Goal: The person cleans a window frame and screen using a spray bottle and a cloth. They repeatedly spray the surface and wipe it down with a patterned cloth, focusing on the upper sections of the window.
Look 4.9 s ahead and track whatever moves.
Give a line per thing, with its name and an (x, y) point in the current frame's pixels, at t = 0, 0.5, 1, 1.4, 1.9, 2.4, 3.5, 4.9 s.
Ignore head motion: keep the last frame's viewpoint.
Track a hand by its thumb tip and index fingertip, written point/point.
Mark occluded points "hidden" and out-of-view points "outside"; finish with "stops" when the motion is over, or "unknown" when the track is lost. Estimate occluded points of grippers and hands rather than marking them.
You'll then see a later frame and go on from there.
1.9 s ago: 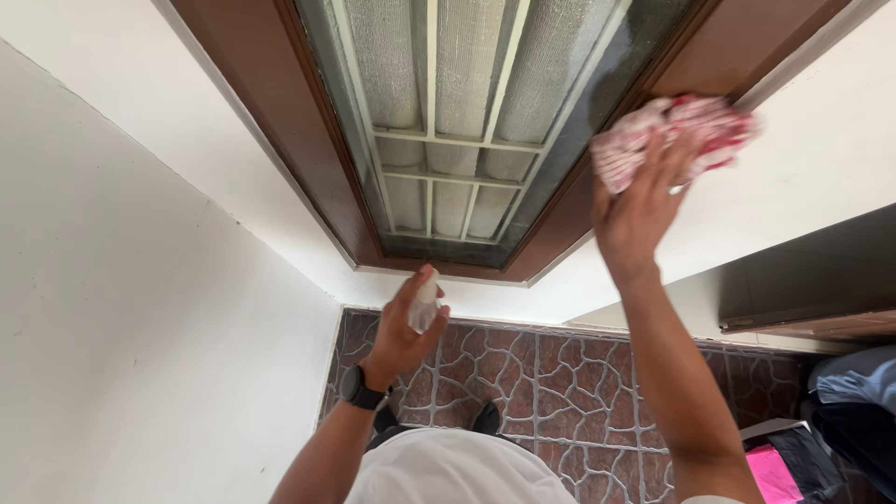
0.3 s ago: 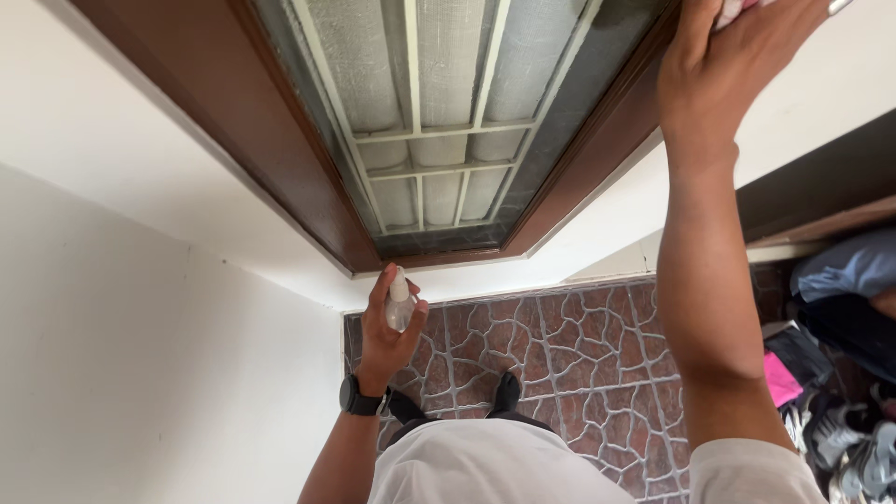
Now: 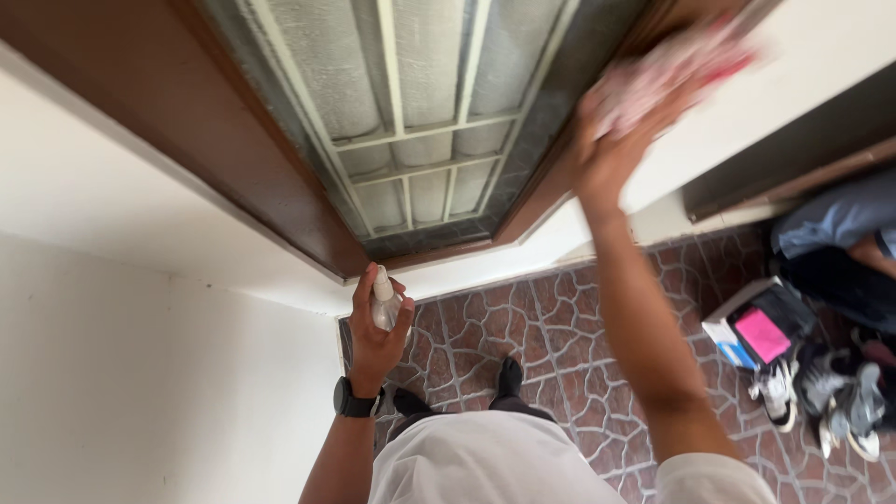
red and white checked cloth: (672, 77) (641, 108) (585, 172) (556, 199) (597, 166) (584, 180) (520, 236) (667, 27)
small clear spray bottle: (385, 301) (406, 295) (413, 306) (426, 303) (413, 299) (393, 303) (403, 343) (410, 334)
left hand: (407, 302)/(375, 264) (430, 298)/(399, 260) (431, 303)/(395, 271) (443, 300)/(406, 269) (433, 292)/(392, 265) (412, 295)/(369, 268) (419, 329)/(368, 316) (420, 319)/(366, 299)
right hand: (590, 107)/(679, 92) (584, 139)/(642, 114) (547, 183)/(594, 162) (514, 210)/(561, 188) (550, 176)/(599, 155) (543, 196)/(602, 167) (503, 237)/(522, 225) (634, 48)/(693, 18)

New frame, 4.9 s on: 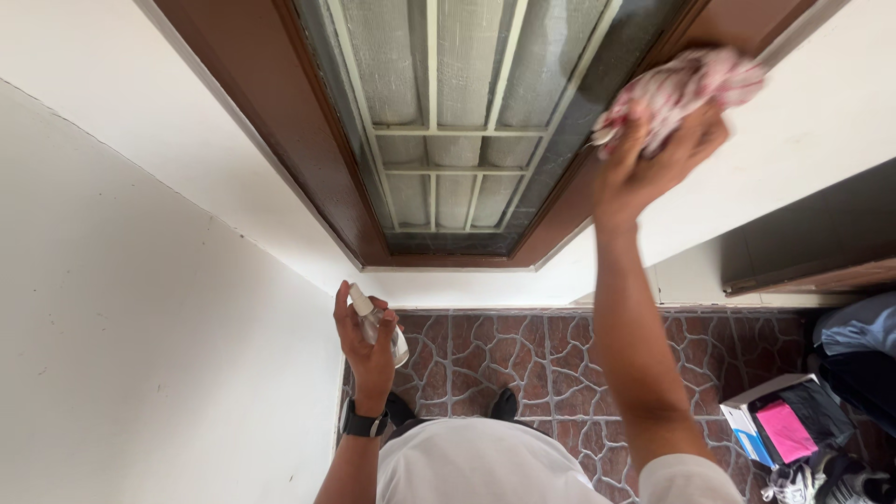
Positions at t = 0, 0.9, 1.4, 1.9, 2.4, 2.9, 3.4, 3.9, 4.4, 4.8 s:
red and white checked cloth: (679, 92) outside (738, 23) (705, 49) (619, 150) (550, 252) (518, 260) (467, 253) (417, 256) (392, 251)
small clear spray bottle: (378, 325) (352, 301) (350, 293) (361, 293) (372, 290) (372, 306) (336, 349) (332, 372) (323, 372) (324, 362)
left hand: (391, 313)/(347, 282) (365, 291)/(315, 263) (360, 281)/(315, 248) (373, 283)/(331, 246) (383, 280)/(340, 247) (383, 294)/(336, 266) (344, 334)/(291, 322) (338, 356)/(284, 350) (329, 358)/(272, 350) (332, 346)/(275, 336)
right hand: (643, 105)/(706, 89) (742, 17)/outside unknown

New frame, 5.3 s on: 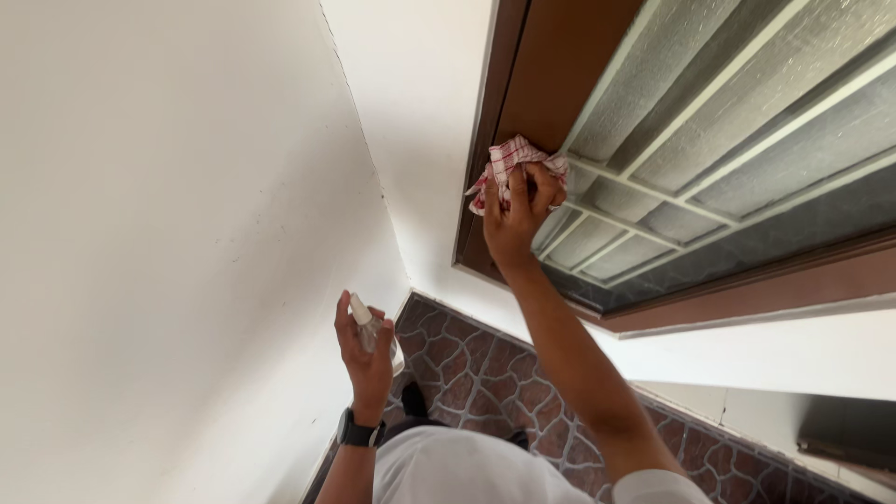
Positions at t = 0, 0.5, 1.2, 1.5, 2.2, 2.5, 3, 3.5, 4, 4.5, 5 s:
red and white checked cloth: (517, 169) (481, 203) (484, 220) (487, 200) (480, 202) (475, 204) (480, 178) (506, 47) (466, 231) (453, 320) (526, 342)
small clear spray bottle: (372, 332) (383, 321) (368, 328) (359, 334) (381, 327) (377, 324) (369, 327) (377, 323) (368, 331) (433, 322) (498, 343)
left hand: (387, 321)/(349, 292) (400, 313)/(363, 281) (379, 316)/(338, 289) (371, 320)/(330, 293) (394, 314)/(353, 284) (389, 313)/(345, 284) (379, 315)/(329, 293) (388, 310)/(339, 287) (377, 319)/(329, 297) (446, 319)/(424, 281) (506, 337)/(504, 293)
right hand: (489, 183)/(510, 170) (477, 226)/(456, 202) (480, 250)/(459, 221) (486, 235)/(460, 206) unknown

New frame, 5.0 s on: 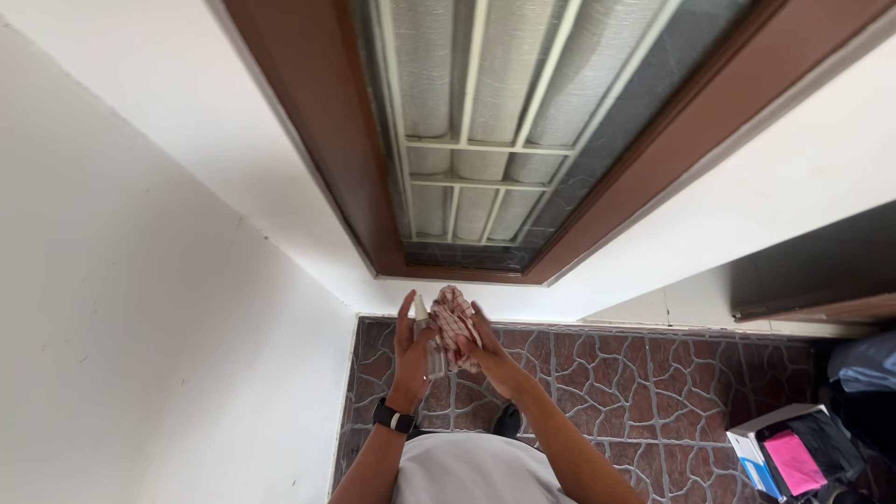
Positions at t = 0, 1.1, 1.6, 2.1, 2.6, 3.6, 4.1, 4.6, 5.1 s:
red and white checked cloth: (455, 326) (673, 17) outside outside outside outside outside outside outside
small clear spray bottle: (428, 339) (417, 332) (412, 334) (401, 334) (366, 279) (350, 217) stops
left hand: (433, 331)/(416, 292) (427, 325)/(396, 292) (420, 323)/(387, 293) (410, 322)/(376, 293) (380, 274)/(341, 242) (376, 200)/(316, 187) stops
right hand: (461, 334)/(466, 310) (622, 77)/(648, 16) (617, 27)/outside outside outside outside outside (554, 21)/outside outside

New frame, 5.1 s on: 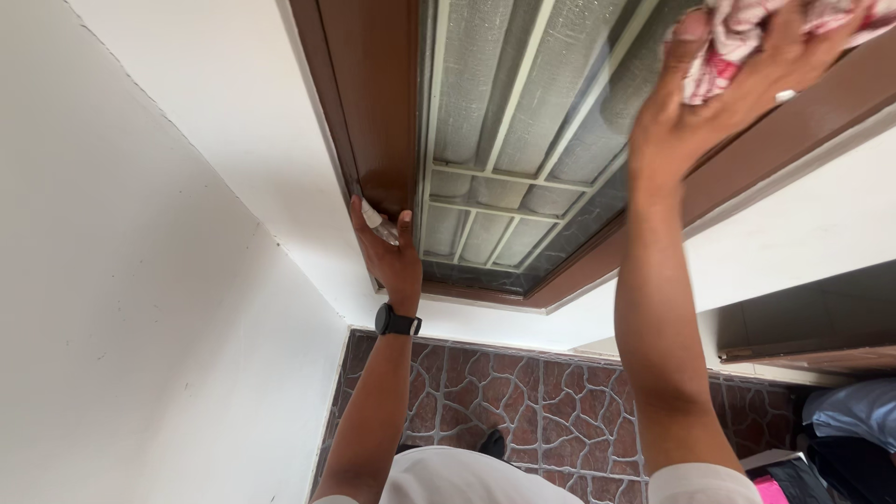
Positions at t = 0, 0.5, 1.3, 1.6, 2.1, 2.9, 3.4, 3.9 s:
red and white checked cloth: (756, 34) (638, 27) (673, 36) (748, 7) (714, 1) (734, 17) (738, 31) (760, 30)
right hand: (671, 38)/outside (602, 68)/(676, 8) (648, 74)/outside (701, 8)/outside (706, 22)/outside (731, 51)/outside (719, 39)/outside (749, 48)/outside

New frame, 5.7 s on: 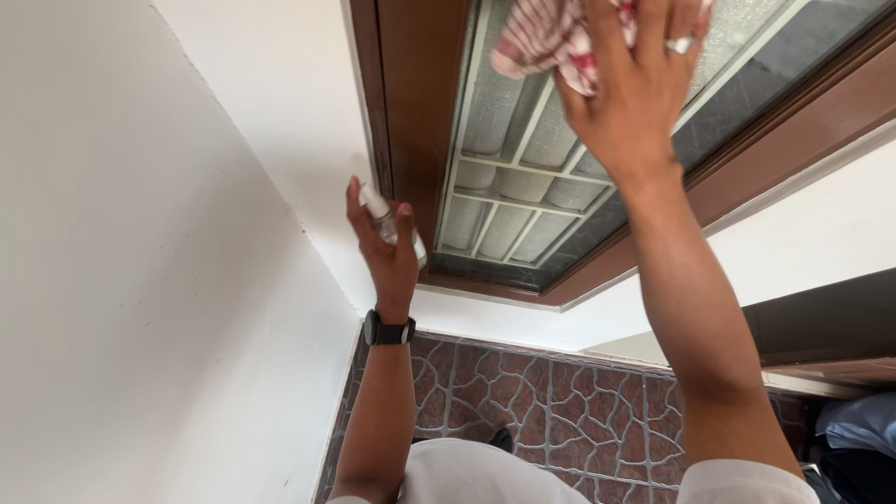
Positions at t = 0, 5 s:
red and white checked cloth: (577, 36) outside
small clear spray bottle: (388, 224) (416, 164)
left hand: (405, 206)/(355, 178) (441, 143)/(380, 127)
right hand: (574, 58)/outside outside

